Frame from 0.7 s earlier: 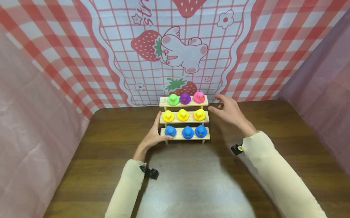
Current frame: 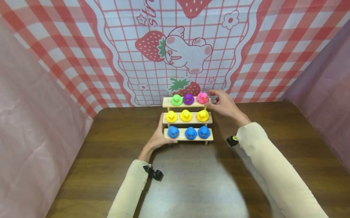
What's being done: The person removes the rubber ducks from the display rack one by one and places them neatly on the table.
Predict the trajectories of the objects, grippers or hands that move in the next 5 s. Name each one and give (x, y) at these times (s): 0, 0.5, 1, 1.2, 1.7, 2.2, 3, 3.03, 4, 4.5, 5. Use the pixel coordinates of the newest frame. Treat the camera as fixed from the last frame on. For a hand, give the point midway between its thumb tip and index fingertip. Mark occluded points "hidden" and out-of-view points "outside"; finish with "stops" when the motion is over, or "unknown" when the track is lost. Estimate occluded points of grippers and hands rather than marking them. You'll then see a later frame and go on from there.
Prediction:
pink rubber duck: (203, 98) (202, 98) (202, 98) (203, 98) (210, 95) (222, 97) (231, 109) (231, 109) (229, 116) (226, 116) (226, 116)
right hand: (209, 98) (206, 98) (205, 98) (205, 98) (212, 96) (224, 97) (234, 108) (234, 109) (232, 115) stops

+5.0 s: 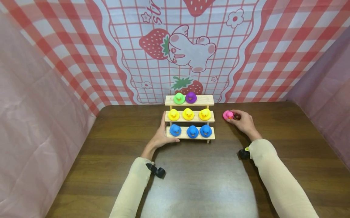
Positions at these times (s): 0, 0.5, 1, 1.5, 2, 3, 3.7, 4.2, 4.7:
right hand: (232, 115) (232, 115) (234, 107) (224, 97) (215, 93) (198, 94) (194, 97) stops

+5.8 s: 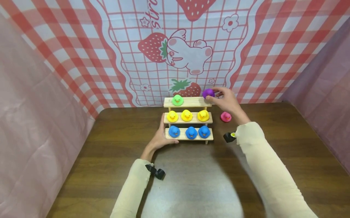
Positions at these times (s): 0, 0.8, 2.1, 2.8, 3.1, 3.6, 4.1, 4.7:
purple rubber duck: (208, 94) (228, 97) (239, 112) (238, 116) stops
right hand: (211, 94) (230, 96) (242, 111) (241, 115) (241, 115) (241, 116) (241, 116) (244, 111)

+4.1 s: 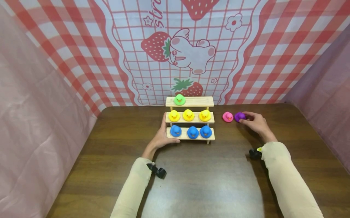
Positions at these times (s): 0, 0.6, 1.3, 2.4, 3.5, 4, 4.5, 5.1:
right hand: (243, 116) (246, 111) (241, 104) (222, 94) (200, 91) (192, 93) (186, 96) (182, 98)

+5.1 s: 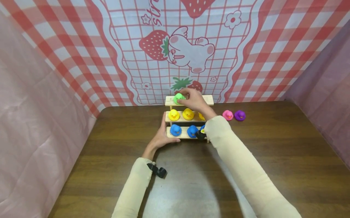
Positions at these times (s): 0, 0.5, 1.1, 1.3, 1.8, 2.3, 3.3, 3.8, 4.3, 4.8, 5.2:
green rubber duck: (179, 99) (179, 99) (181, 97) (183, 95) (193, 93) (209, 92) (235, 95) (244, 98) (250, 103) (252, 107) (252, 111)
right hand: (181, 97) (181, 98) (183, 96) (185, 95) (195, 92) (211, 91) (237, 94) (247, 97) (252, 102) (254, 106) (256, 109)

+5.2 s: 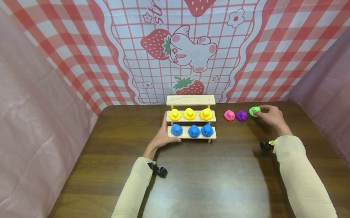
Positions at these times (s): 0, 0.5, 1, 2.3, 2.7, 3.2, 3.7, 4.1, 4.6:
right hand: (258, 109) (258, 112) (258, 114) (255, 102) (248, 99) (237, 100) (224, 104) (216, 108) (211, 111)

